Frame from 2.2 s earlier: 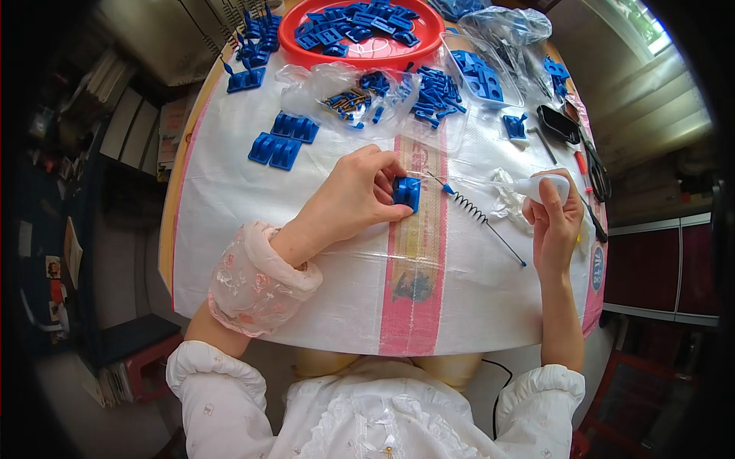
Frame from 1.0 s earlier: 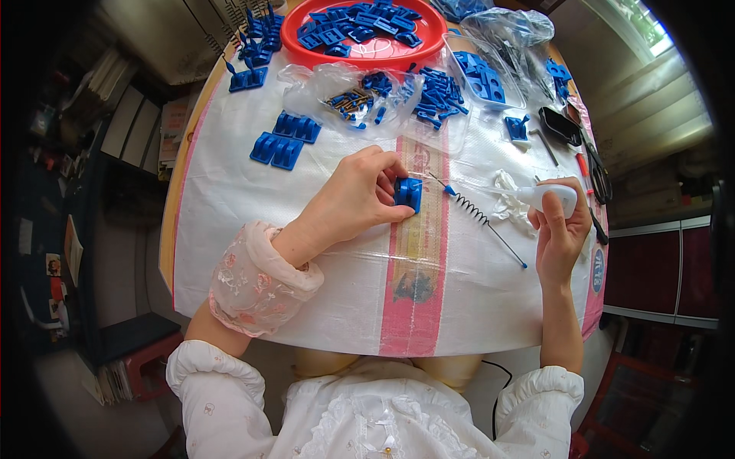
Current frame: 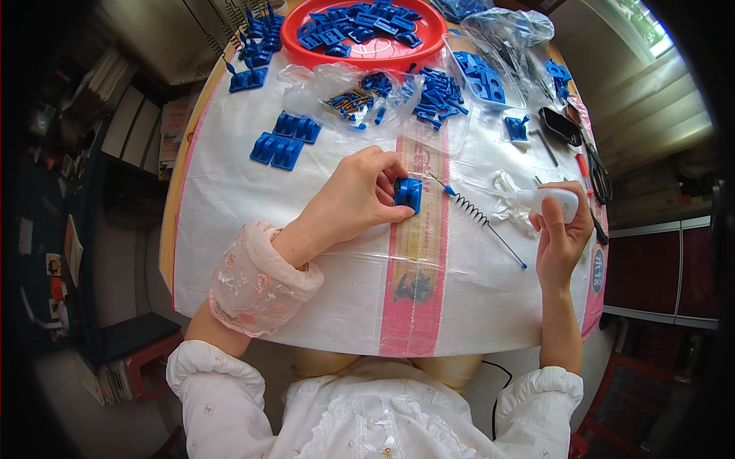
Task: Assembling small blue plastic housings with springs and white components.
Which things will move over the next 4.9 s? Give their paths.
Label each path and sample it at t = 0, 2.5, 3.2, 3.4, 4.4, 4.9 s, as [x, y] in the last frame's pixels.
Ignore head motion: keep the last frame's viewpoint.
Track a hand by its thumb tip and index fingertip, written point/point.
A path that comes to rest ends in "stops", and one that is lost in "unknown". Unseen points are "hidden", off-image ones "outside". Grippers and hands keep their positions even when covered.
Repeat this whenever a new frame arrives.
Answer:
white glue bottle with thin nozzle: [552, 203] [553, 202] [552, 200] [552, 198] [554, 193] [572, 162]
right hand: [547, 197]/[544, 194] [547, 196]/[545, 193] [549, 194]/[545, 193] [550, 191]/[546, 190] [553, 186]/[546, 188] [584, 167]/[574, 159]

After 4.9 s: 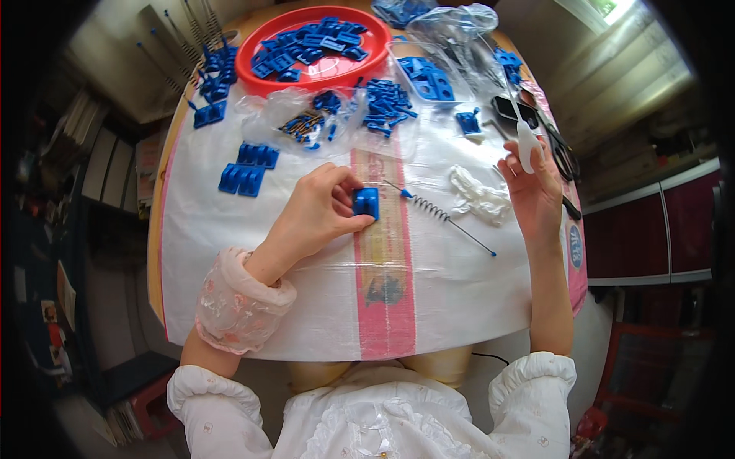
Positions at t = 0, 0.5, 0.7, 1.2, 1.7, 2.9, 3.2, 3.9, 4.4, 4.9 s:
white glue bottle with thin nozzle: [527, 146] [536, 143] [538, 143] [516, 142] [504, 146] [502, 146] [502, 146] hidden hidden hidden
black coiled spring rod with blue tips: [433, 210] [433, 210] [433, 210] [433, 210] [433, 210] [446, 225] [442, 211] [417, 163] [414, 161] [438, 228]
right hand: [539, 149]/[528, 143] [541, 133]/[535, 130] [538, 135]/[532, 130] [503, 145]/[513, 139] [496, 151]/[505, 141] [437, 215]/[410, 196] [436, 194]/[423, 178] [397, 185]/[390, 171] [399, 182]/[393, 167] [446, 210]/[435, 199]

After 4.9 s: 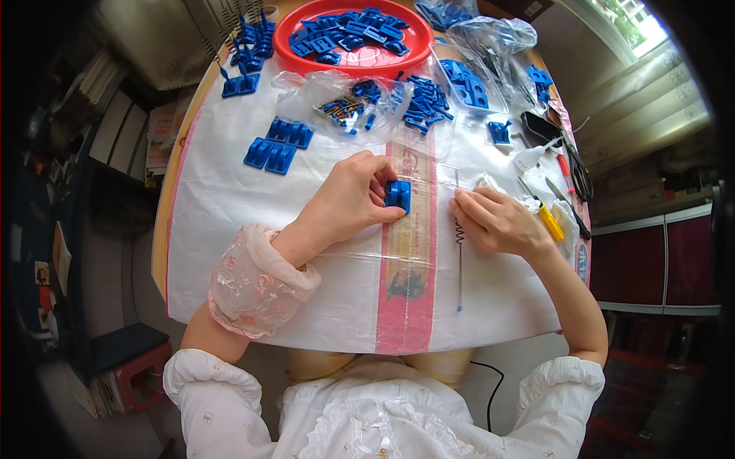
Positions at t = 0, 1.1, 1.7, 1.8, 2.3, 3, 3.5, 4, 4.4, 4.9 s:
white glue bottle with thin nozzle: hidden [531, 154] [515, 237] [518, 242] [521, 241] [518, 236] stops
right hand: [467, 213]/[459, 201] [530, 154]/[531, 150] [515, 237]/[520, 220] [517, 243]/[520, 228] [513, 242]/[515, 230] [507, 238]/[513, 225] stops

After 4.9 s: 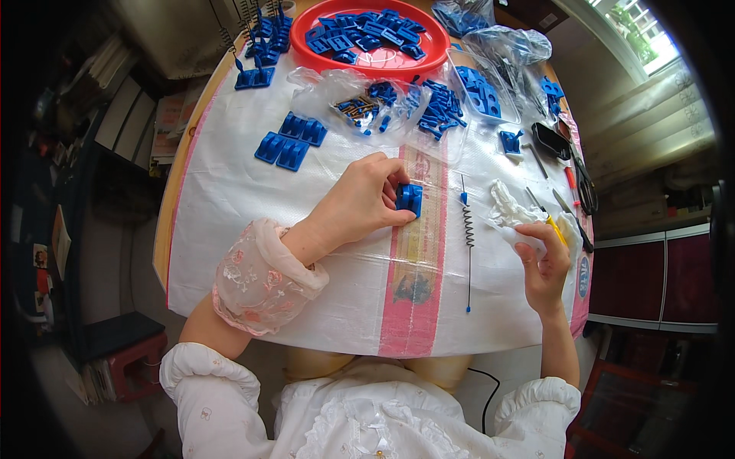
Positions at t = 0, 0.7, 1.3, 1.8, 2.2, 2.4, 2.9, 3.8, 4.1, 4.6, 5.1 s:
white glue bottle with thin nozzle: [527, 242] [528, 239] [553, 163] [540, 165] stops
black coiled spring rod with blue tips: [469, 228] [469, 228] [469, 228] [469, 228] [469, 228] [467, 231] [511, 186] [462, 169] [462, 169] [460, 169] [454, 172]
right hand: [514, 243]/[520, 232] [522, 239]/[526, 224] [546, 163]/[551, 151] [529, 170]/[540, 154] [525, 224]/[516, 206] [472, 225]/[460, 211] [489, 195]/[489, 175] [437, 187]/[443, 173] stops

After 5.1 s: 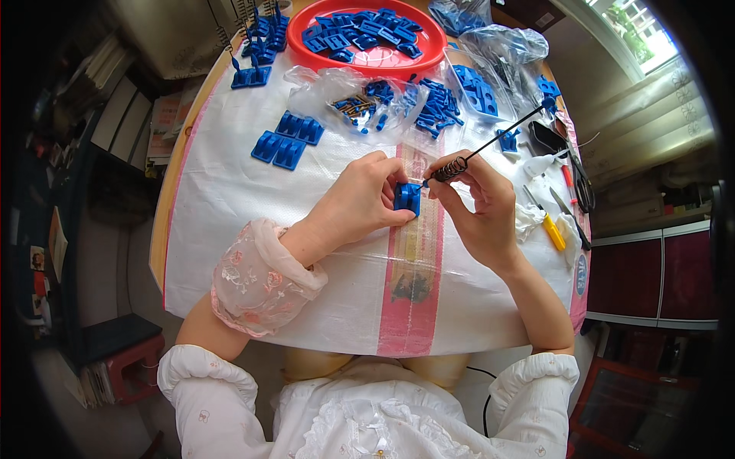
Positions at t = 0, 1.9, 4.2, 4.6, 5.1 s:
black coiled spring rod with blue tips: [451, 170] [455, 169] [448, 170] [447, 168] [436, 171]

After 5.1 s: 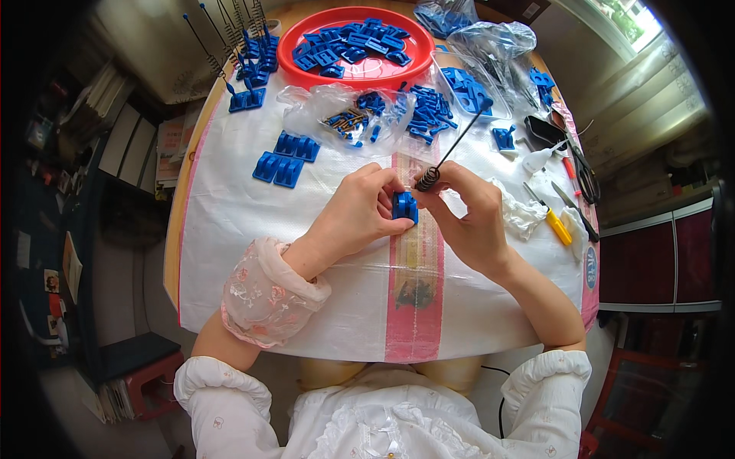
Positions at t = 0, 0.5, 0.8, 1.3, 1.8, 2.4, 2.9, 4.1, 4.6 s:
black coiled spring rod with blue tips: [428, 178] [430, 177] [431, 178] [432, 183] [434, 180] [447, 172] stops

